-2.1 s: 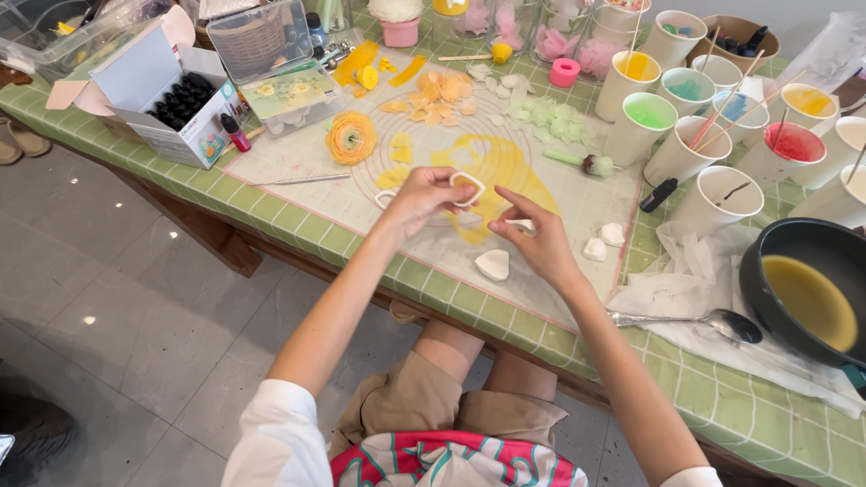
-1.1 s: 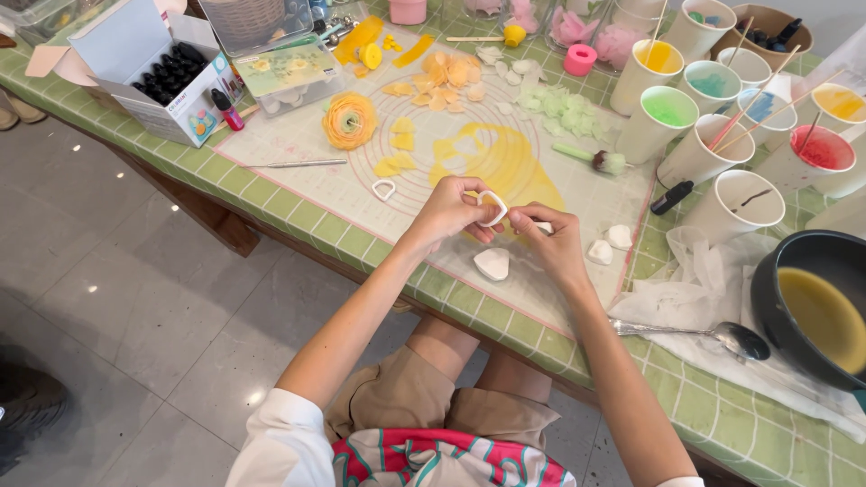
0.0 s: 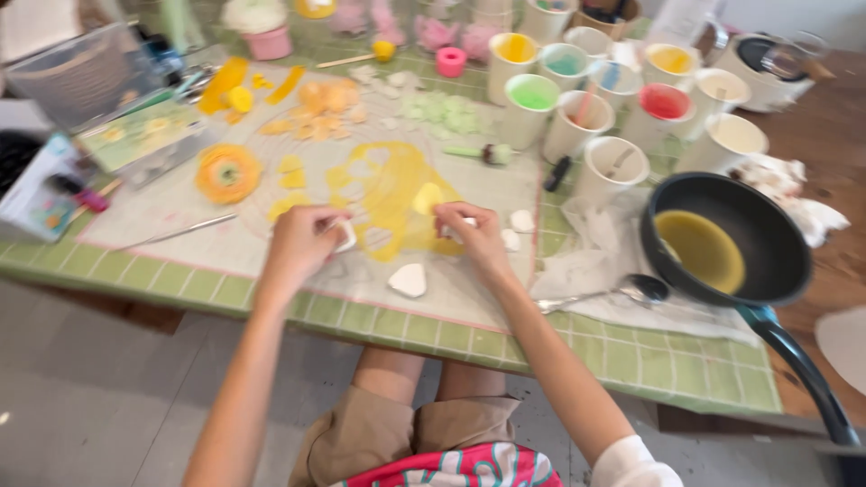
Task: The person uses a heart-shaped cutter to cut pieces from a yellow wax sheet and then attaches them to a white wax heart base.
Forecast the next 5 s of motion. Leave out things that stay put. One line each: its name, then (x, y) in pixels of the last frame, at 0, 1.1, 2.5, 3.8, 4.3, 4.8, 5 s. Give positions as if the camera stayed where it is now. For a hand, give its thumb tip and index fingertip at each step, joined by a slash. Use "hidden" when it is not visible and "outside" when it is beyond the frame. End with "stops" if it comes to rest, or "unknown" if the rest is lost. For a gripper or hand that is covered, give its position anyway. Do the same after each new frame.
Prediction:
large white heart-shaped cutter: (342, 235) (315, 259) stops
yellow wax heart piece: (428, 198) (426, 182) (440, 210) (445, 205) (454, 196) hidden hidden
white heart-shaped mold half: (468, 222) (446, 217) (445, 207) (443, 207) (457, 201) stops
white heart-shaped mold half: (407, 280) (407, 280) (407, 280) (407, 280) (425, 204) (438, 202) (438, 200)
left hand: (342, 232)/(348, 216) (414, 178)/(414, 176) (436, 201)/(431, 199) (411, 271)/(413, 242) (448, 219)/(431, 185) (456, 209)/(434, 183) (451, 216)/(433, 181)
right hand: (444, 209)/(436, 218) (455, 197)/(436, 182) (460, 194)/(431, 195) (463, 195)/(441, 190) (468, 194)/(443, 186) (473, 191)/(445, 189) (466, 191)/(440, 188)

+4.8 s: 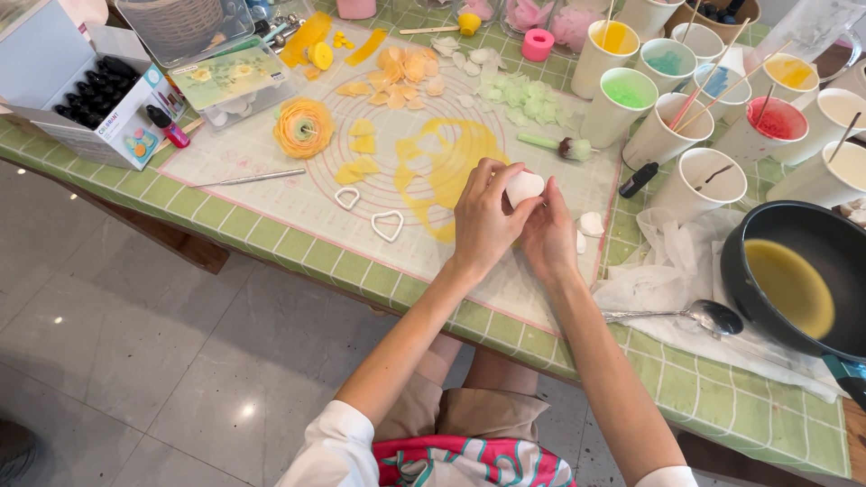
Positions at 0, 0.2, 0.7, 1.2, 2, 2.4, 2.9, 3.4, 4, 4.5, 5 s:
left hand: (538, 199)/(522, 168) (531, 205)/(521, 165) (525, 192)/(513, 167) (517, 189)/(510, 180) (525, 198)/(520, 180) (519, 198)/(515, 186) (528, 198)/(520, 186) (530, 202)/(526, 186) (526, 200)/(521, 179) (511, 202)/(514, 184) (527, 204)/(528, 190)
right hand: (555, 183)/(524, 176) (549, 182)/(520, 174) (557, 184)/(536, 163) (527, 194)/(532, 161) (529, 198)/(530, 164) (526, 196)/(531, 184) (537, 194)/(541, 182) (529, 202)/(541, 170) (526, 201)/(533, 189) (527, 204)/(538, 163) (541, 194)/(537, 187)

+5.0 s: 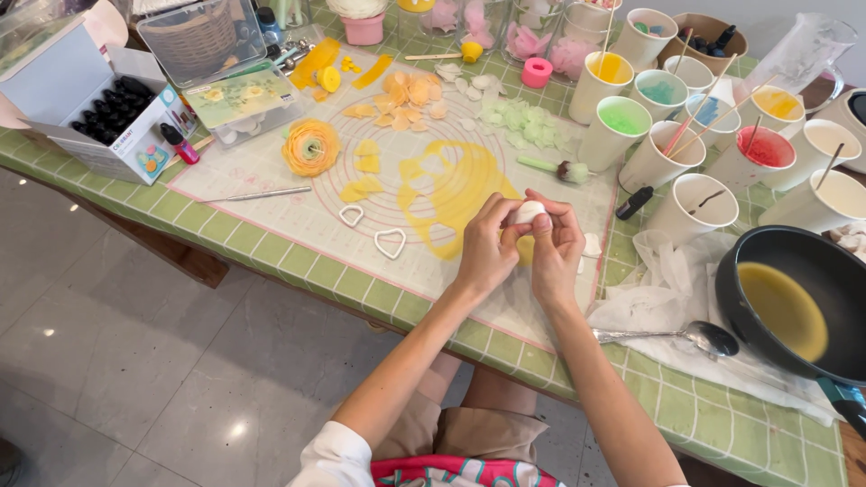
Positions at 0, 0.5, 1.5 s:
white heart-shaped mold half: (529, 210) (513, 208) (511, 226)
right hand: (538, 212)/(535, 205) (537, 216)/(531, 178) (550, 220)/(510, 211)

